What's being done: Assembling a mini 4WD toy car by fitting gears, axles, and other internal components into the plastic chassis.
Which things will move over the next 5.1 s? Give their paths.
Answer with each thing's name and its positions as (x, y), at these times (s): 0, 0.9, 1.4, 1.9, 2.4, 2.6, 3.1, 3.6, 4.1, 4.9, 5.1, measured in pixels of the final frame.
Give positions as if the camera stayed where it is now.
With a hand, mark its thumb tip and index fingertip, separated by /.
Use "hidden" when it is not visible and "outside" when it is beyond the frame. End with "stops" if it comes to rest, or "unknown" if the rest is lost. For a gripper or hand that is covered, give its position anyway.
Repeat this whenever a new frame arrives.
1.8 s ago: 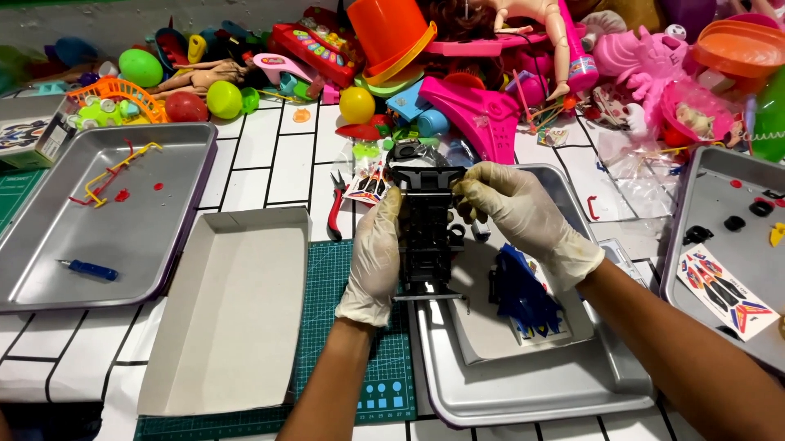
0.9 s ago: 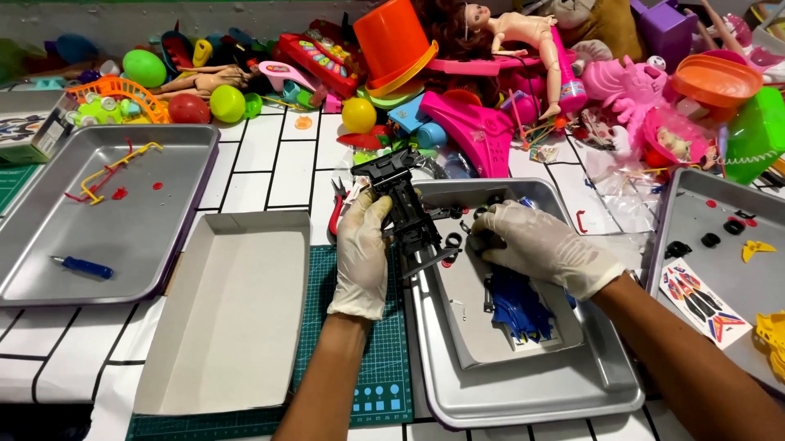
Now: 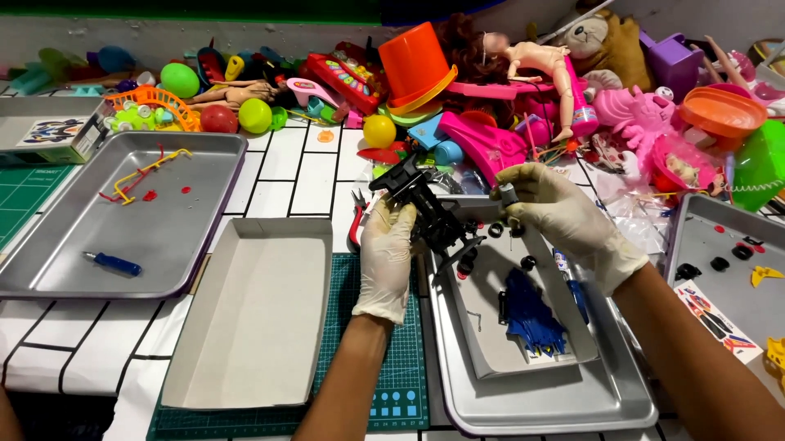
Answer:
black plastic toy car chassis: (426, 211) (429, 212) (463, 219) (499, 265) (480, 264) (469, 251) (465, 253) stops
small silver electric motor: (508, 194) hidden hidden hidden hidden (522, 199) (491, 215) (487, 214) (483, 221) (477, 220) (474, 223)
small black plastic motor holder: hidden hidden hidden hidden hidden (545, 200) (512, 216) (511, 212) (503, 216) (497, 218) (497, 220)
left hand: (411, 206)/(398, 188) (419, 208)/(400, 192) (421, 205)/(432, 197) (471, 235)/(484, 228) (486, 258)/(474, 220) (474, 247)/(459, 213) (471, 246)/(457, 214) (467, 243)/(452, 211) (463, 242)/(444, 199) (473, 228)/(457, 193) (478, 232)/(467, 208)
right hand: (505, 217)/(501, 178) (469, 228)/(465, 224) (496, 192)/(493, 191) (498, 217)/(494, 217) (532, 178)/(511, 172) (499, 214)/(503, 181) (486, 226)/(481, 200) (482, 230)/(485, 197) (481, 231)/(481, 204) (477, 232)/(480, 211) (473, 234)/(478, 212)

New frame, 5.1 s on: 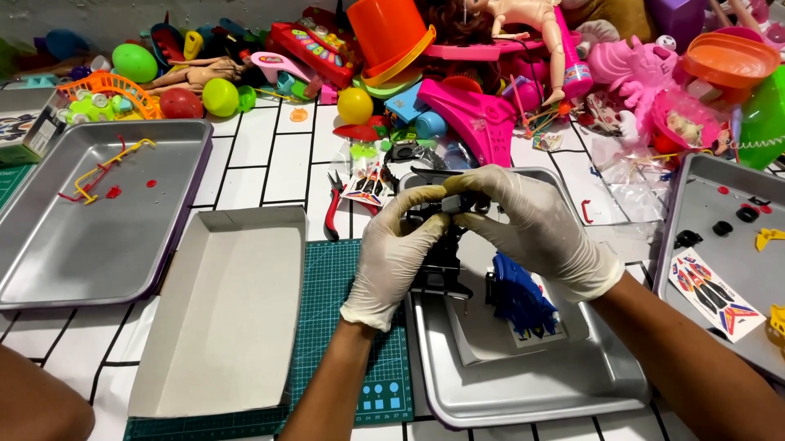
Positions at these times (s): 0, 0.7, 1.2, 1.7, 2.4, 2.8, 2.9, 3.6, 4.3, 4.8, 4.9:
left hand: (456, 213)/(444, 187) (450, 216)/(445, 205) stops

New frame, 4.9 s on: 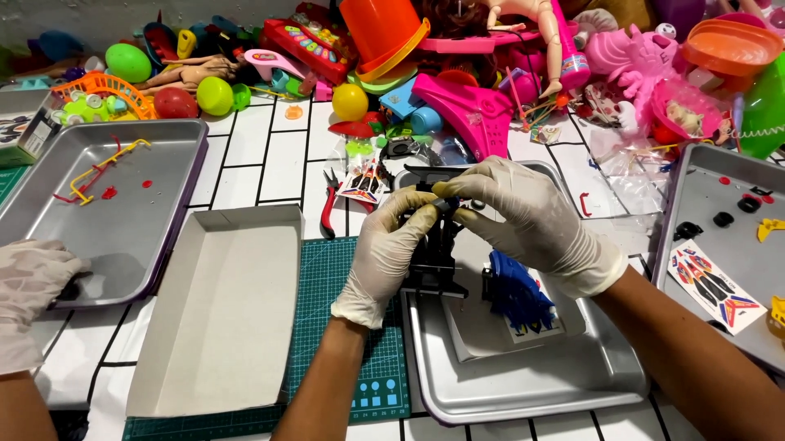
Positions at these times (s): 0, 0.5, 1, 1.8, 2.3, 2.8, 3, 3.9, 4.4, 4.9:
black plastic toy car chassis: (434, 238) (436, 238) (436, 233) (387, 213) (389, 210) (422, 233) (421, 236) (421, 224) (418, 225) (426, 226)
small silver electric motor: (444, 205) (449, 203) (471, 172) (473, 230) (472, 232) (472, 232) (472, 232) (472, 232) (472, 232) hidden
small bent metal contact strip: hidden hidden hidden (454, 301) (447, 249) (439, 192) (423, 194) (422, 189) (430, 185) hidden
small black plastic motor holder: hidden hidden (494, 162) (481, 202) (482, 195) (484, 186) hidden hidden (467, 185) hidden
left hand: (438, 205)/(438, 201) (439, 205)/(443, 202) (436, 218)/(443, 193) (373, 202)/(360, 147) (376, 200)/(373, 155) (426, 205)/(428, 194) (430, 206)/(428, 199) (416, 196)/(421, 197) (409, 188)/(421, 186) (410, 217)/(413, 152)
right hand: (449, 204)/(443, 189) (451, 207)/(441, 182) (469, 184)/(468, 153) (489, 232)/(481, 218) (455, 291)/(444, 286) (440, 193)/(434, 183) (425, 192)/(418, 186) (429, 198)/(422, 185) (441, 191)/(436, 177) (439, 187)/(433, 183)

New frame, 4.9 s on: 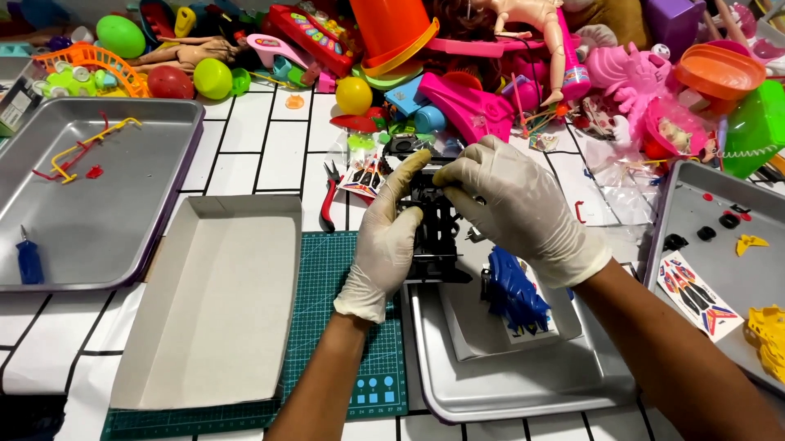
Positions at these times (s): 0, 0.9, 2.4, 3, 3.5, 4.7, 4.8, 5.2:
black plastic toy car chassis: (433, 224) (432, 225) (438, 227) (436, 228) (418, 213) stops
left hand: (417, 215)/(425, 149) (421, 211)/(428, 150) (430, 215)/(432, 152) (428, 210)/(427, 151) (408, 208)/(403, 146) (397, 208)/(351, 129) (399, 206)/(342, 130) (404, 203)/(354, 129)
right hand: (448, 186)/(444, 181) (445, 189)/(443, 182) (461, 192)/(441, 188) (453, 194)/(435, 187) (489, 225)/(477, 207) (520, 248)/(508, 242) (510, 243)/(501, 233) (507, 242)/(499, 232)

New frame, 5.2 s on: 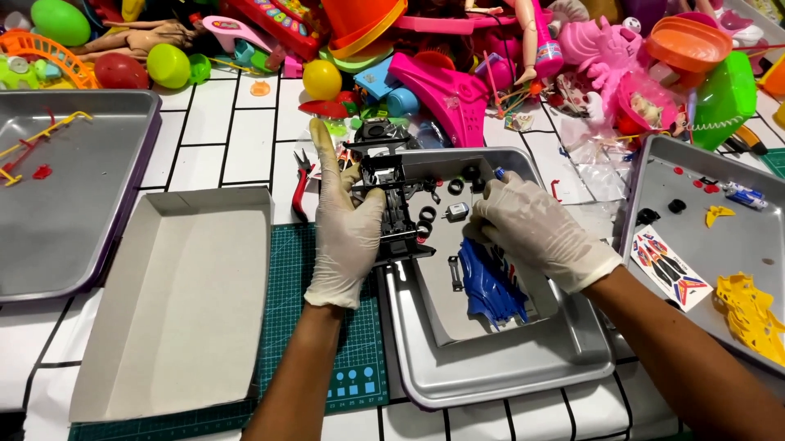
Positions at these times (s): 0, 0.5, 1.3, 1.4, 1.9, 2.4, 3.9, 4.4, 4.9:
black plastic toy car chassis: (390, 203) (393, 209) (405, 214) stops
left hand: (375, 190)/(317, 114) (387, 191)/(348, 113) (411, 195)/(409, 170) (414, 193)/(409, 176) (406, 193)/(408, 184) (409, 190)/(407, 184) (410, 185)/(413, 179) (416, 192)/(414, 177) (412, 186)/(410, 173)
right hand: (485, 225)/(477, 215) (467, 225)/(464, 212) (417, 188)/(408, 172) (407, 189)/(399, 176) (415, 191)/(400, 165) (415, 189)/(403, 171) (417, 179)/(412, 174) (421, 179)/(419, 166) (426, 175)/(424, 172)

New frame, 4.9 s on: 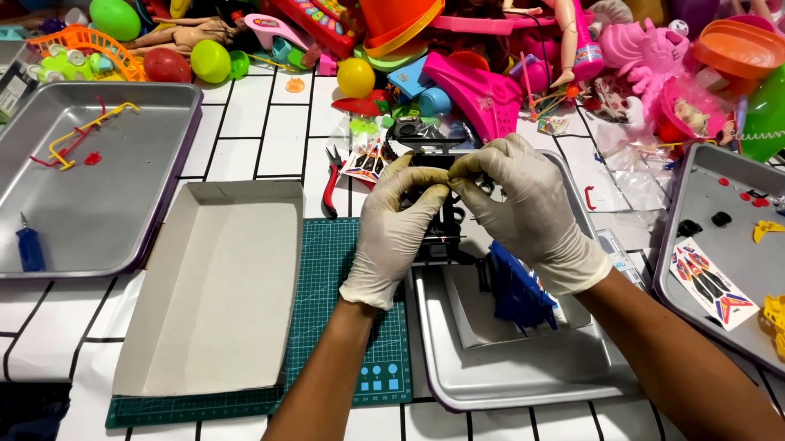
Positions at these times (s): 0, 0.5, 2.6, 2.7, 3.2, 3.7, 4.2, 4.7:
black plastic toy car chassis: (440, 214) (440, 212) hidden (461, 200) (488, 206) (449, 201) (443, 192) (439, 186)
left hand: (446, 186)/(444, 172) (436, 204)/(451, 145) (634, 209)/(710, 121) (549, 187)/(591, 104) (474, 192)/(476, 122) (440, 196)/(439, 129) (435, 192)/(432, 125) (432, 185)/(428, 121)
right hand: (460, 175)/(460, 172) (463, 176)/(469, 169) (474, 178)/(482, 179) (478, 146)/(474, 150) (489, 169)/(502, 159) (469, 183)/(469, 170) (457, 179)/(456, 164) (454, 175)/(449, 156)

